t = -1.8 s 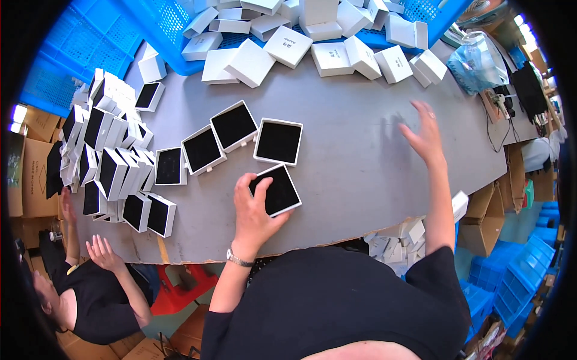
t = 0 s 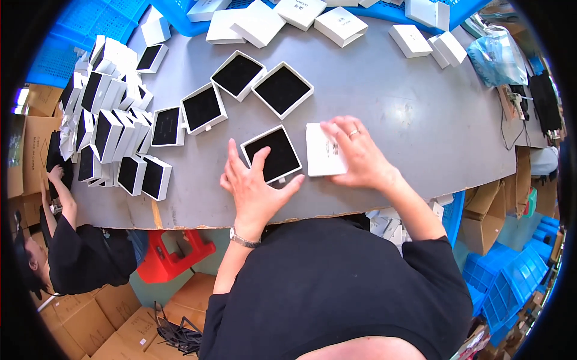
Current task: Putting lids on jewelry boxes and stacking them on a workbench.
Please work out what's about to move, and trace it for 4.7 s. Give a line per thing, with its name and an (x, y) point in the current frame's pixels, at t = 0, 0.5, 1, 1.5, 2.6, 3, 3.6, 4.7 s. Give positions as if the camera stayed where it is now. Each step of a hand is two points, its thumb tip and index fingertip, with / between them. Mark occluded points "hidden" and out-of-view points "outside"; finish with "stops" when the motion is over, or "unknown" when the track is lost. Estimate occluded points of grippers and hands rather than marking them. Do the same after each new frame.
white box tray with black foam: (271, 154) (290, 167) (291, 181) hidden hidden hidden hidden hidden
white box tray with black foam: (282, 90) (282, 90) (282, 90) (282, 90) (300, 131) (301, 134) (303, 127) hidden
white box tray with black foam: (238, 75) (238, 75) (238, 75) (238, 75) (238, 75) (238, 75) (238, 75) (282, 98)
white box sleeve lid: (325, 149) (329, 159) (321, 170) (332, 173) hidden hidden hidden hidden
white box sleeve lid: (341, 26) (341, 26) (341, 26) (341, 26) (330, 122) (327, 129) (331, 122) (450, 177)
left hand: (291, 177)/(265, 150) (296, 194)/(300, 165) (288, 200)/(296, 164) (316, 172)/(299, 117) (295, 157)/(290, 108) (296, 159)/(288, 111) (295, 126)/(276, 96) (300, 135)/(288, 124)
right hand: (333, 167)/(329, 120) (336, 178)/(326, 133) (331, 187)/(309, 146) (339, 193)/(329, 150) (332, 148)/(312, 91) (322, 158)/(310, 97) (323, 149)/(327, 99) (308, 33)/outside

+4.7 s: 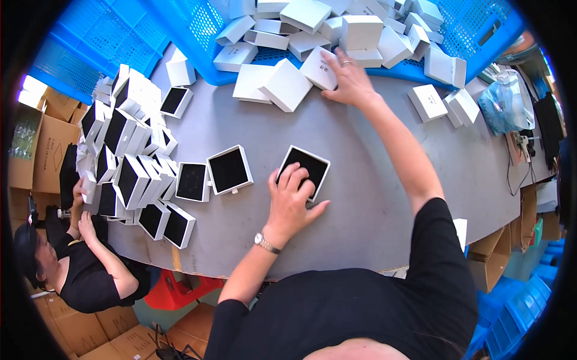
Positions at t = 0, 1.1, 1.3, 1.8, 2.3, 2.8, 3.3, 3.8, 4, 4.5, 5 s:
white box tray with black foam: (303, 172) (298, 230) (299, 228) hidden hidden hidden hidden hidden hidden hidden hidden
white box tray with black foam: (229, 170) (229, 170) (229, 170) (229, 170) (244, 180) (253, 208) (257, 223) (271, 240) (275, 241) hidden hidden
white box tray with black foam: (192, 181) (192, 181) (192, 181) (192, 181) (192, 181) (192, 181) (192, 181) (192, 181) (192, 181) (190, 183) (225, 219)
white box sleeve lid: (321, 68) (333, 232) (327, 232) (318, 243) (397, 218) stops
white box sleeve lid: (287, 85) (287, 85) (287, 85) (287, 85) (279, 161) (333, 205) (304, 274) (300, 248) (297, 251) (355, 217) (362, 241)
white box sleeve lid: (252, 84) (252, 84) (252, 84) (252, 84) (252, 84) (252, 84) (252, 84) (252, 84) (252, 84) (252, 84) (252, 127)
left hand: (317, 200)/(307, 191) (293, 249)/(294, 222) (303, 244)/(300, 210) (318, 236)/(299, 181) (263, 195)/(248, 191) (261, 224)/(244, 224) (266, 239)/(247, 234) (281, 256)/(266, 248) (289, 256)/(276, 233) (229, 187)/(198, 171) (255, 227)/(240, 225)
right hand: (327, 95)/(324, 52) (344, 236)/(326, 223) (337, 237)/(321, 224) (323, 247)/(312, 224) (296, 174)/(251, 159) (358, 185)/(350, 174) (328, 254)/(290, 230) (321, 243)/(294, 205) (318, 244)/(288, 211) (362, 201)/(359, 162) (262, 129)/(264, 108)

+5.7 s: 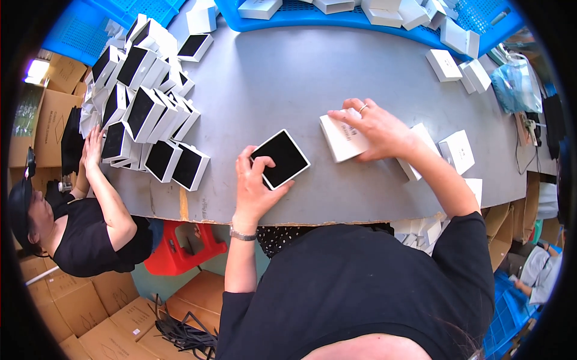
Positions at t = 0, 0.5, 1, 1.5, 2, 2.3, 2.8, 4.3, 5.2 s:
white box tray with black foam: (280, 159) (302, 167) hidden hidden hidden hidden hidden hidden hidden
white box tray with black foam: (162, 159) (162, 159) (162, 159) (166, 165) (262, 139) (271, 141) (321, 178) (335, 182) hidden
white box tray with black foam: (189, 166) (189, 166) (189, 166) (189, 166) (300, 125) (302, 127) (302, 127) (302, 127) (332, 130)
white box tray with black foam: hidden hidden hidden hidden (246, 152) (250, 149) (257, 145) stops
white box sleeve lid: (345, 135) (336, 150) (316, 146) (439, 164) (442, 169) (442, 169) (442, 169) (442, 169) hidden
white box sleeve lid: (444, 65) (444, 65) (444, 65) (444, 65) (393, 84) (386, 122) (377, 170) (359, 180) (469, 205)
left hand: (287, 180)/(269, 163) (302, 188)/(289, 164) (315, 145)/(282, 113) (181, 174)/(165, 164) (275, 175)/(263, 140) (274, 164)/(264, 120) (324, 205)/(323, 179) (334, 203)/(322, 146) (326, 165)/(316, 118)
right hand: (357, 160)/(329, 118) (342, 171)/(318, 129) (314, 172)/(296, 133) (424, 146)/(437, 127) (402, 107)/(397, 84) (382, 142)/(384, 123) (379, 190)/(372, 175) (356, 195)/(347, 178) (464, 91)/(480, 72)

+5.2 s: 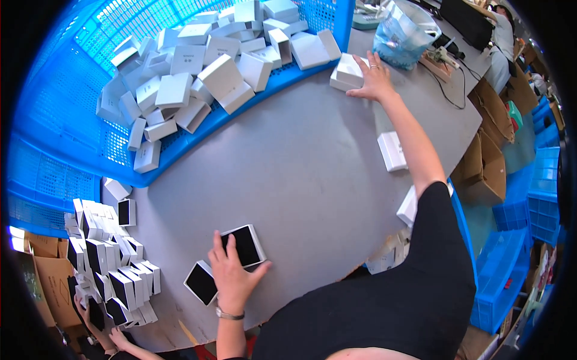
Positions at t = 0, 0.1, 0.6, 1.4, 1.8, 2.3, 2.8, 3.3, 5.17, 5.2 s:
white box tray with black foam: (242, 247) (255, 245) (262, 255) (268, 266) (271, 271) hidden hidden hidden hidden hidden
white box tray with black foam: (204, 283) (204, 283) (204, 283) (204, 283) (204, 283) (204, 283) (204, 278) (229, 273) hidden hidden
white box sleeve lid: (352, 69) (350, 72) (307, 197) (295, 242) (292, 243) (284, 249) (395, 228) hidden hidden hidden
white box sleeve lid: (343, 81) (343, 85) (307, 101) (307, 101) (307, 101) (307, 101) (307, 101) (294, 203) (391, 189) (399, 190)
left hand: (264, 265)/(231, 237) (272, 267)/(238, 239) (275, 268)/(249, 244) (280, 276)/(258, 252) (285, 273)/(253, 245) (270, 256)/(239, 236) (221, 277)/(191, 273) (249, 281)/(218, 263) (129, 292)/(107, 285) (130, 293)/(110, 285)
right hand: (351, 94)/(353, 61) (344, 91)/(346, 57) (333, 210)/(334, 165) (309, 253)/(271, 230) (308, 255)/(266, 236) (292, 266)/(257, 244) (336, 160)/(323, 125) (301, 195)/(292, 181) (372, 189)/(383, 160) (379, 180)/(393, 157)

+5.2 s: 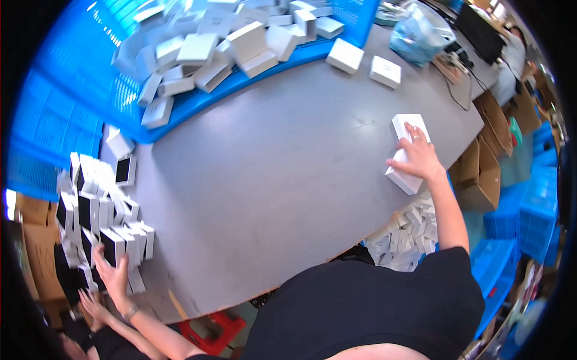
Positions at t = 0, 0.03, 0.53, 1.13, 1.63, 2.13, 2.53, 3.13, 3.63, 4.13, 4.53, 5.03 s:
white box tray with black foam: (112, 247) (113, 244) (232, 238) (281, 225) (291, 237) (293, 234) (291, 233) hidden hidden hidden hidden hidden
white box tray with black foam: hidden hidden (133, 275) (133, 275) (133, 275) (133, 275) (133, 275) (133, 275) (133, 275) (222, 249) (239, 246) (250, 237)
white box sleeve lid: (405, 174) (412, 177) (431, 183) stops
white box sleeve lid: (385, 72) (385, 72) (386, 77) (312, 221) (314, 232) (318, 229) (313, 234) (303, 243) (371, 211) (390, 204) stops
white box sleeve lid: (345, 56) (345, 56) (345, 56) (345, 56) (345, 56) (345, 56) (345, 56) (345, 56) (345, 56) (335, 74) (298, 188) (319, 222)
left hand: (119, 249)/(97, 239) (120, 251)/(99, 240) (246, 252)/(211, 233) (292, 252)/(270, 205) (296, 249)/(282, 209) (300, 247)/(279, 211) (300, 247)/(278, 212) (273, 232)/(262, 194) (176, 252)/(138, 251) (238, 258)/(203, 245) (261, 257)/(227, 234) (272, 265)/(241, 236)
right hand: (388, 172)/(400, 148) (395, 164)/(408, 147) (366, 90)/(364, 73) (328, 225)/(296, 199) (329, 231)/(292, 210) (324, 235)/(289, 210) (324, 230)/(297, 198) (297, 210)/(282, 185) (371, 204)/(373, 185) (330, 91)/(339, 64) (310, 173)/(318, 148) (329, 231)/(317, 191)

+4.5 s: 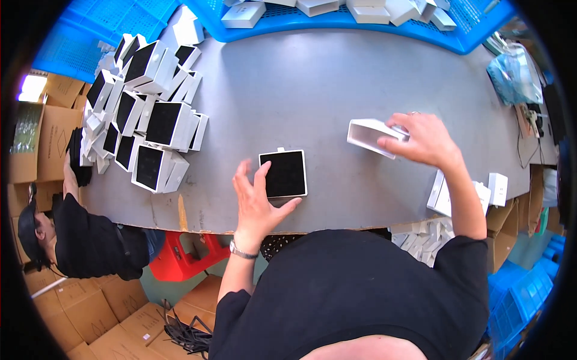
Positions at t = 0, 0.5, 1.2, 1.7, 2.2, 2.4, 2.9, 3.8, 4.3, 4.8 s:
white box tray with black foam: (283, 174) (300, 168) (309, 187) (311, 183) (310, 186) hidden hidden hidden hidden hidden
white box sleeve lid: (376, 138) (380, 182) (341, 178) (338, 173) (339, 177) (325, 179) (380, 148) hidden hidden hidden
white box tray with black foam: hidden hidden hidden hidden hidden hidden hidden hidden (204, 26) (188, 59)
left hand: (293, 196)/(268, 158) (300, 209)/(285, 165) (303, 207)/(302, 167) (309, 201)/(309, 163) (310, 199)/(312, 176) (313, 180)/(303, 140) (264, 142)/(240, 115) (226, 144)/(207, 127) (251, 153)/(236, 134) (238, 143)/(221, 128)
right hand: (381, 132)/(394, 113) (371, 198)/(380, 153) (345, 198)/(318, 155) (340, 191)/(314, 148) (343, 191)/(325, 150) (327, 182)/(320, 142) (376, 174)/(379, 134) (186, 40)/(174, 35) (190, 16)/outside (190, 56)/(191, 43)

